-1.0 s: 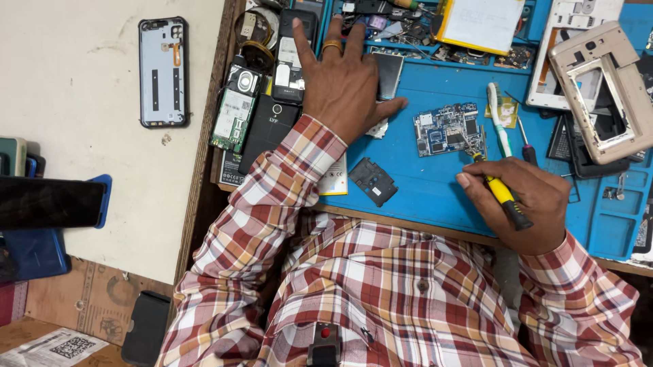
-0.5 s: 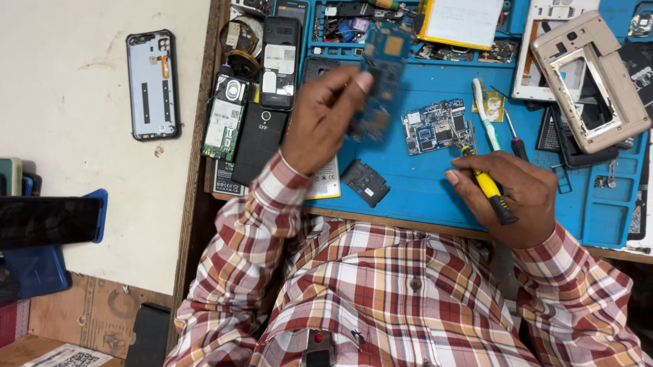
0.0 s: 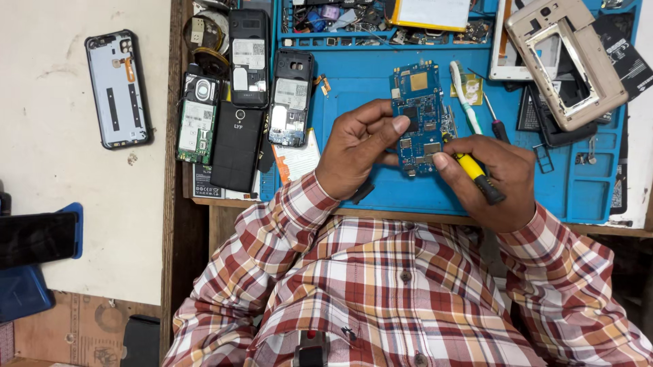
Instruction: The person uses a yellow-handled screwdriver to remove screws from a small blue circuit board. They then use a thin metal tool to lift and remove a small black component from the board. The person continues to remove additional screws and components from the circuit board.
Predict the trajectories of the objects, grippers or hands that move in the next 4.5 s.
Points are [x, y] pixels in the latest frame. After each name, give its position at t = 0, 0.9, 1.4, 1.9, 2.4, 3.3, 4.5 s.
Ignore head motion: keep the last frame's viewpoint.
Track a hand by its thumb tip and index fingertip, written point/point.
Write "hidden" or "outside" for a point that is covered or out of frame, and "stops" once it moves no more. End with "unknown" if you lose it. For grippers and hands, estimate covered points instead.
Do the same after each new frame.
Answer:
long blue circuit board with gold square: [417, 118] [399, 106] [397, 96] [394, 100] [415, 121] [412, 112] [411, 110]
yellow and black screwdriver: [471, 168] [491, 167] [492, 148] [495, 135] [477, 179] [466, 177] [472, 177]
left hand: [400, 122]/[414, 114] [383, 106]/[390, 85] [385, 111]/[385, 77] [383, 112]/[385, 76] [400, 131]/[408, 94] [391, 117]/[402, 88] [389, 114]/[400, 89]
right hand: [439, 157]/[445, 152] [468, 147]/[455, 139] [461, 137]/[473, 129] [480, 126]/[485, 119] [465, 178]/[462, 152] [456, 173]/[450, 151] [465, 167]/[457, 145]

